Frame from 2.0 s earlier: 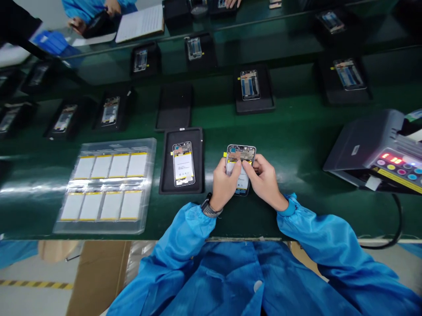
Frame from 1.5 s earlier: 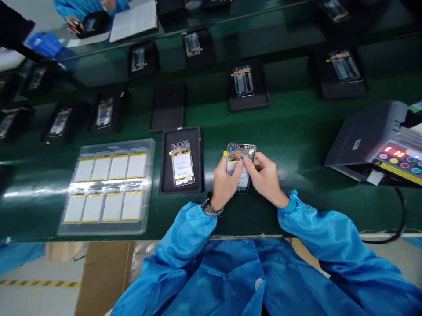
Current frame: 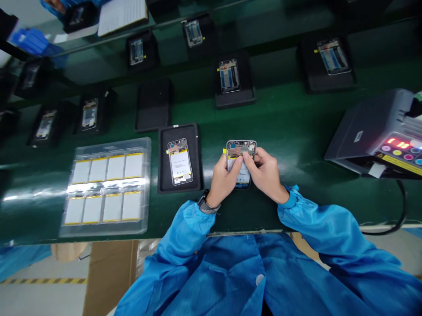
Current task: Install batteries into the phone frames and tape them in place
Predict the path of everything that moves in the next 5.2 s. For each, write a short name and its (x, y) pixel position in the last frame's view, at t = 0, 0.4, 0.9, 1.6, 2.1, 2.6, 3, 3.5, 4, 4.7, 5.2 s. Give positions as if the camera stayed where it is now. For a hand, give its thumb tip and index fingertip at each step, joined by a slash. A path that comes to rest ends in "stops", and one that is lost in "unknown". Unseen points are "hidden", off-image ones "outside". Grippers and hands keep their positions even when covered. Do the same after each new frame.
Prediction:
left hand: (241, 157)/(240, 156) (240, 156)/(239, 155) (240, 156)/(238, 155) (242, 155)/(240, 154) (239, 156)/(238, 156) (241, 159)/(239, 161) (240, 159)/(238, 160) (242, 158)/(240, 158) (243, 159)/(241, 160) (243, 159)/(241, 159) (138, 119)/(127, 123)
right hand: (244, 155)/(243, 156) (245, 155)/(241, 158) (243, 156)/(241, 156) (245, 157)/(242, 157) (244, 158)/(243, 157) (245, 160)/(245, 160) (246, 161)/(245, 160) (247, 161)/(247, 160) (247, 162)/(248, 161) (248, 162)/(247, 159) (253, 150)/(249, 147)

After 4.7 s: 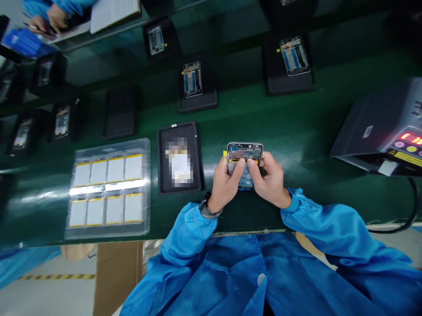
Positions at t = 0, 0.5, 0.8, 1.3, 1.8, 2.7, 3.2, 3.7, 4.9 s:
phone frame with white battery installed: (245, 165) (248, 164) (260, 157) (286, 142) (272, 157) (256, 161) stops
black tray: (121, 111) (121, 111) (110, 109) (177, 133) (251, 157) stops
left hand: (243, 159)/(242, 158) (132, 120)/(121, 124) (91, 100)/(89, 100) (144, 146)/(140, 146) (243, 165)/(241, 151) (255, 156)/(253, 152) (250, 153)/(255, 148) (255, 156)/(253, 151) (258, 160)/(257, 154)
right hand: (249, 162)/(248, 159) (253, 149)/(249, 145) (265, 137)/(259, 138) (301, 120)/(289, 122) (287, 141)/(276, 141) (263, 161)/(258, 142) (260, 159)/(257, 142) (260, 155)/(255, 145) (265, 154)/(268, 128)

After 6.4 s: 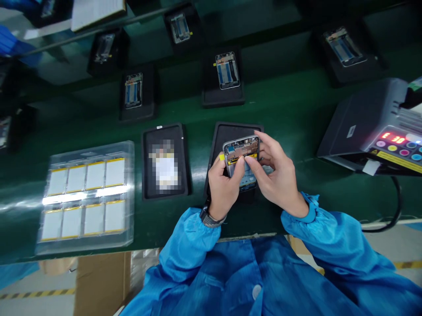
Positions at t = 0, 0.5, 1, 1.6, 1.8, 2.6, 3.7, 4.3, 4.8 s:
right hand: (248, 160)/(254, 131) (250, 161)/(256, 133) (251, 162)/(258, 135) (251, 161)/(258, 139) (252, 161)/(259, 139) (252, 160)/(262, 138) (251, 165)/(263, 138) (250, 163)/(259, 133) (254, 165)/(264, 133)

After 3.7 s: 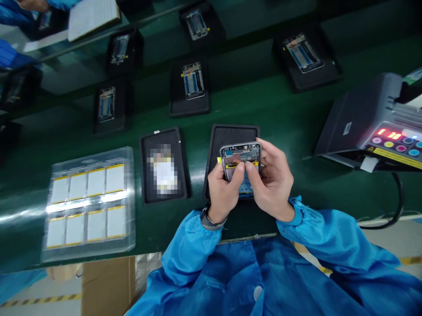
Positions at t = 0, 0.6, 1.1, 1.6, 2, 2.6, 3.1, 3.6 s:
right hand: (247, 168)/(258, 140) (246, 165)/(254, 135) (250, 167)/(257, 136) (249, 170)/(270, 133) stops

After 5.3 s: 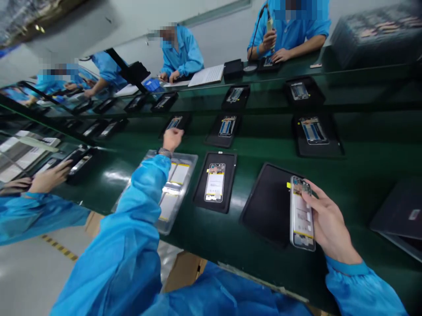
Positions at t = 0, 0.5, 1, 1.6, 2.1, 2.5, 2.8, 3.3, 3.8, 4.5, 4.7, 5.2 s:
phone frame with white battery installed: (303, 213) (316, 203) (398, 307) outside (365, 295) (299, 224) (290, 216) (280, 205) (279, 206) (280, 204) (282, 210) (276, 204)
black tray: (176, 126) (181, 126) (191, 126) (340, 229) (336, 225) stops
phone frame with blue adhesive strips: (174, 123) (178, 121) (188, 118) (335, 207) (334, 211) stops
small piece of white tape: hidden hidden hidden outside outside outside outside (295, 220) (284, 224) hidden hidden hidden
right hand: (302, 192)/(305, 182) (315, 191)/(320, 175) (392, 267)/(410, 241) outside (391, 269)/(393, 252) outside outside (294, 225)/(295, 233) (285, 223)/(286, 233) (279, 222)/(294, 220) (278, 220)/(287, 223) (267, 214)/(277, 213)

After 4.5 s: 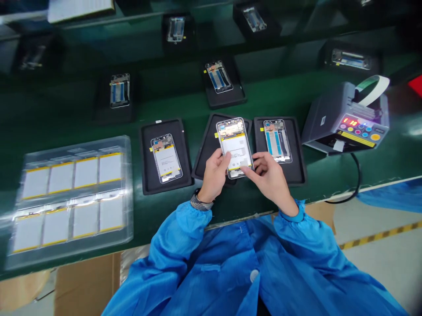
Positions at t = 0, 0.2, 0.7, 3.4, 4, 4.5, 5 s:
phone frame with white battery installed: (235, 148) (237, 152) (230, 148) (245, 73) stops
phone frame with blue adhesive strips: (119, 90) (119, 90) (119, 90) (60, 87) (174, 187) (209, 163) (207, 157)
white battery with yellow edges: (57, 226) (57, 226) (57, 226) (57, 226) (57, 226) (63, 223) (55, 206)
left hand: (234, 152)/(234, 147) (235, 153)/(236, 148) (227, 150)/(227, 147) (47, 74)/(53, 81) (203, 172)/(206, 174) (73, 222)/(66, 227) (59, 200)/(41, 207)
right hand: (240, 167)/(251, 161) (238, 165)/(246, 165) (227, 165)/(237, 161) (251, 151)/(254, 152) (224, 158)/(228, 160) (230, 154)/(232, 153) (226, 153)/(229, 158)

